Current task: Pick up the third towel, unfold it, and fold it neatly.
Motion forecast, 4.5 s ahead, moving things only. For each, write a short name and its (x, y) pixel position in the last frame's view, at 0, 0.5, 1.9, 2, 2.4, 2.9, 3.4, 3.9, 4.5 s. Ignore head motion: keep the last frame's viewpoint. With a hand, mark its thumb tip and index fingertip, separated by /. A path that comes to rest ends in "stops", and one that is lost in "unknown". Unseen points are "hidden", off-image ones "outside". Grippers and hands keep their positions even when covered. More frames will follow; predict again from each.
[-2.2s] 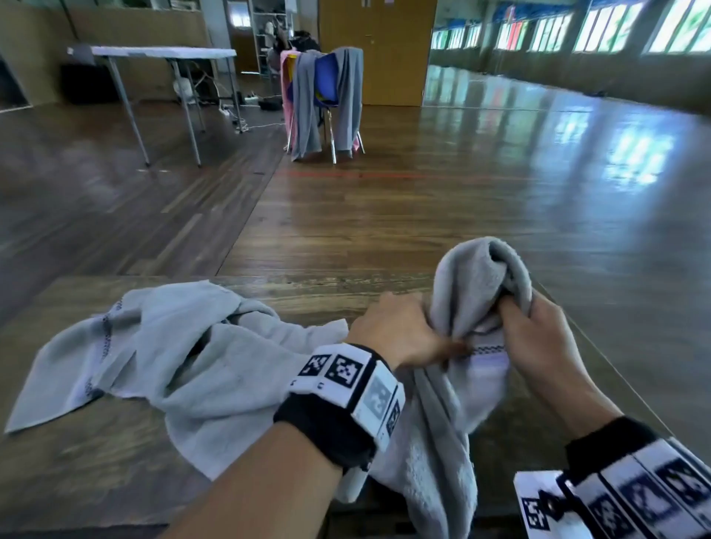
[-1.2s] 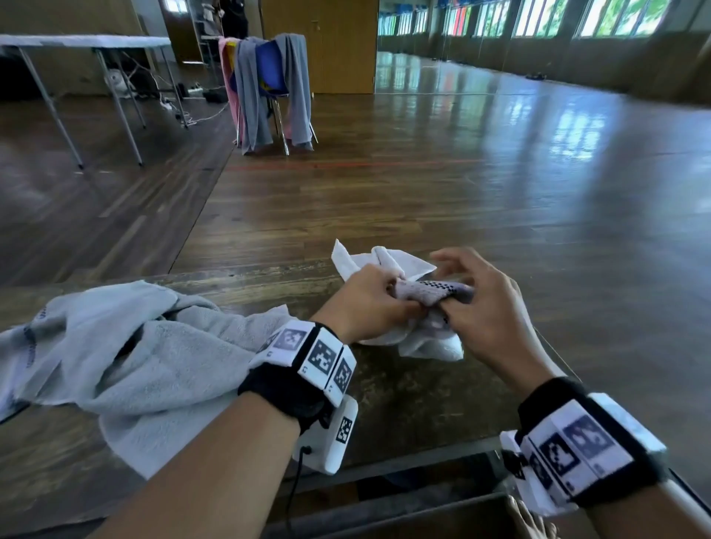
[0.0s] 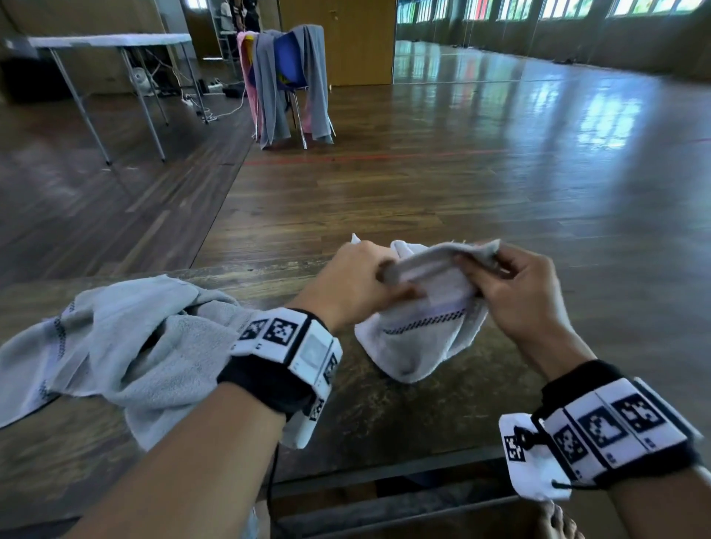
grey towel with checkered stripe: (428, 309) (425, 277) (386, 353) (387, 355) (392, 361) (400, 211) (387, 222) (399, 221) (402, 264)
left hand: (432, 289)/(383, 291) (352, 207)/(315, 248) (378, 335)/(368, 349) (384, 329)/(381, 342) (389, 339)/(370, 341) (308, 178)/(312, 196) (327, 209)/(332, 220) (343, 203)/(342, 221) (311, 276)/(320, 283)
right hand: (453, 259)/(453, 253) (503, 227)/(495, 239) (394, 348)/(396, 351) (402, 341)/(414, 345) (394, 343)/(409, 350) (477, 192)/(474, 191) (458, 198)/(454, 205) (469, 198)/(469, 195) (488, 263)/(499, 274)

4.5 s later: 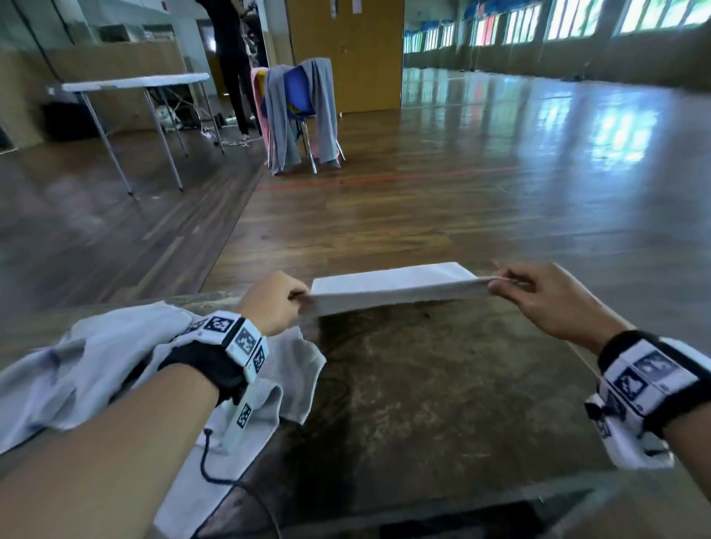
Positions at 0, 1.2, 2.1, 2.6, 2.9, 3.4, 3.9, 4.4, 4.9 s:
grey towel with checkered stripe: (394, 287) (414, 373) (424, 418) (424, 433) (423, 423) (427, 426) (442, 448) (467, 453) (470, 444)
left hand: (301, 301)/(311, 308) (315, 372)/(302, 379) (321, 353)/(313, 368) (323, 370)/(315, 379) (322, 325)/(313, 339) (377, 330)/(380, 323) (454, 343)/(445, 343) (483, 353)/(476, 348) (500, 327)/(494, 331)
right hand: (487, 284)/(499, 296) (492, 380)/(493, 391) (519, 362)/(543, 377) (516, 381)/(529, 391) (517, 331)/(539, 345) (483, 341)/(485, 342) (461, 357)/(456, 336) (505, 357)/(508, 336) (502, 334)/(501, 328)

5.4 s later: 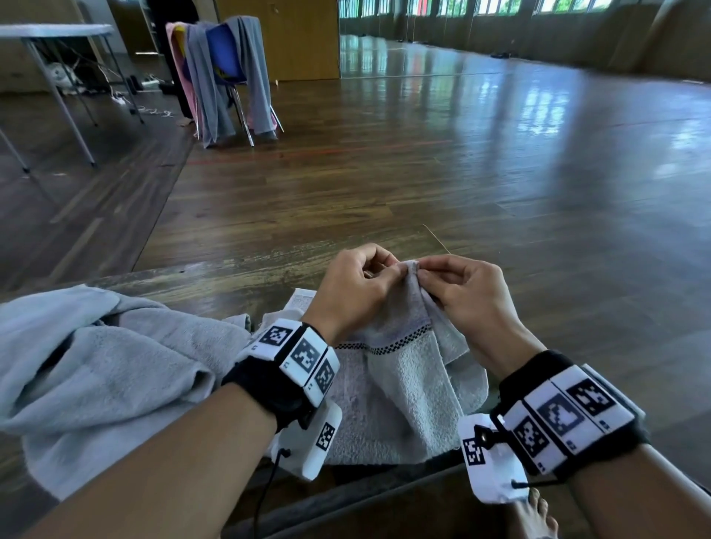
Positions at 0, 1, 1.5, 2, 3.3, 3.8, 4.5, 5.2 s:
grey towel with checkered stripe: (394, 372) (393, 372) (391, 373) (383, 360) (357, 264) (373, 264) (371, 343) (373, 334)
left hand: (405, 263)/(398, 274) (414, 267)/(401, 291) (413, 270)/(402, 279) (383, 292)/(360, 302) (224, 145)/(222, 140) (243, 276)/(239, 265) (277, 306)/(273, 306) (285, 297)/(287, 292)
right hand: (414, 276)/(412, 268) (405, 277)/(415, 266) (405, 272)/(407, 271) (463, 242)/(460, 241) (505, 140)/(503, 151) (509, 235)/(514, 250) (453, 289)/(456, 295) (451, 284)/(450, 280)

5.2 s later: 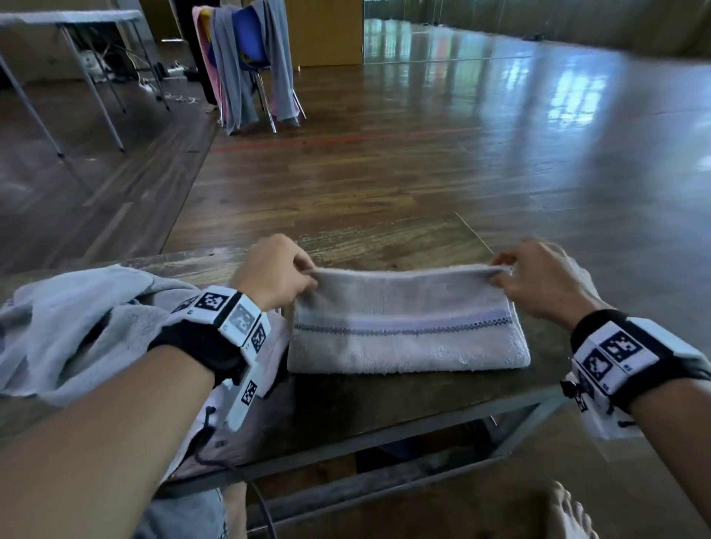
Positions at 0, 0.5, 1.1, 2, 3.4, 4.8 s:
grey towel with checkered stripe: (405, 322) (407, 303) (406, 303) (413, 355) (405, 349) (411, 321)
left hand: (315, 281)/(318, 277) (315, 333)/(316, 319) (307, 320)/(290, 316) (411, 337)/(395, 304) (381, 401)/(368, 312) (383, 353)/(390, 345)
right hand: (488, 274)/(488, 269) (512, 345)/(506, 325) (518, 310)/(506, 313) (421, 327)/(424, 314) (425, 353)/(467, 297) (459, 375)/(414, 325)

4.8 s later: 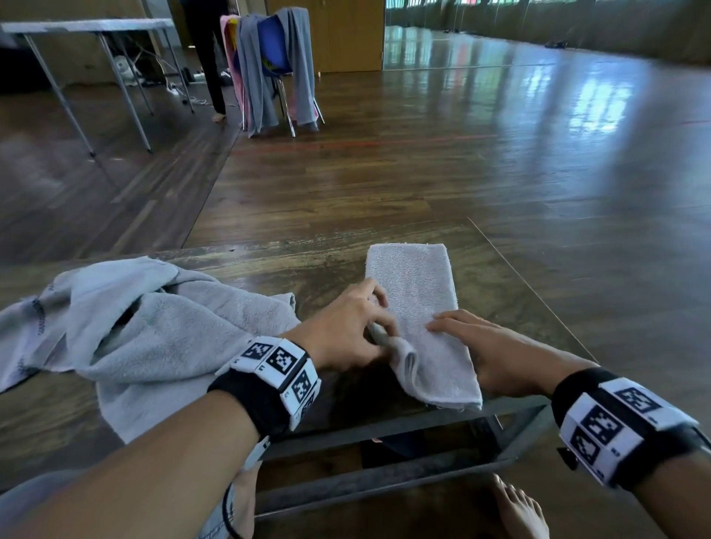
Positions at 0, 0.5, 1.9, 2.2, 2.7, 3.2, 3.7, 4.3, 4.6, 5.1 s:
grey towel with checkered stripe: (420, 320) (423, 299) (411, 328) (409, 331) (393, 319) (397, 322) (408, 332) (404, 333) stops
left hand: (392, 349)/(399, 342) (381, 276)/(362, 299) (368, 289)/(355, 268) (400, 310)/(384, 300) (434, 366)/(431, 317) (463, 362)/(450, 337) (424, 335)/(420, 299) (408, 324)/(408, 295) (407, 325)/(407, 294) (386, 313)/(367, 284)
right hand: (465, 374)/(424, 324) (448, 323)/(458, 330) (439, 300)/(446, 298) (435, 322)/(463, 338) (461, 351)/(445, 335) (471, 330)/(457, 333) (419, 323)/(413, 311) (410, 325)/(428, 292) (408, 325)/(430, 293) (411, 325)/(445, 294)

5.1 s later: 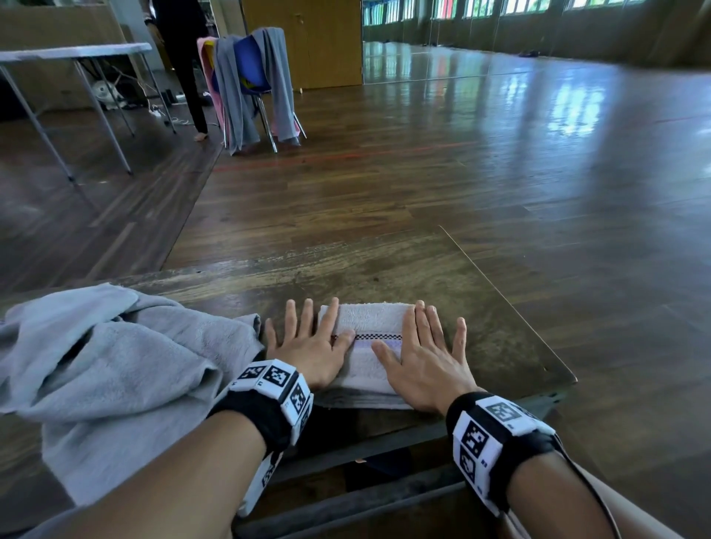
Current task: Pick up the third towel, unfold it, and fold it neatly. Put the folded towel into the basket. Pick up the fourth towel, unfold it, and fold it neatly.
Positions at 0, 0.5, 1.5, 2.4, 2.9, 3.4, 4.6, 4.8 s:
grey towel with checkered stripe: (369, 351) (358, 348) outside outside outside outside hidden hidden
grey towel with checkered stripe: (117, 367) (117, 367) (117, 367) (117, 367) (117, 367) (117, 367) (103, 372) (96, 306)
left hand: (352, 328)/(334, 300) (343, 314)/(329, 305) outside outside outside outside (54, 326)/(59, 336) (102, 215)/(121, 215)
right hand: (377, 340)/(413, 305) (368, 303)/(404, 288) outside outside outside outside (155, 353)/(152, 359) (139, 327)/(161, 268)

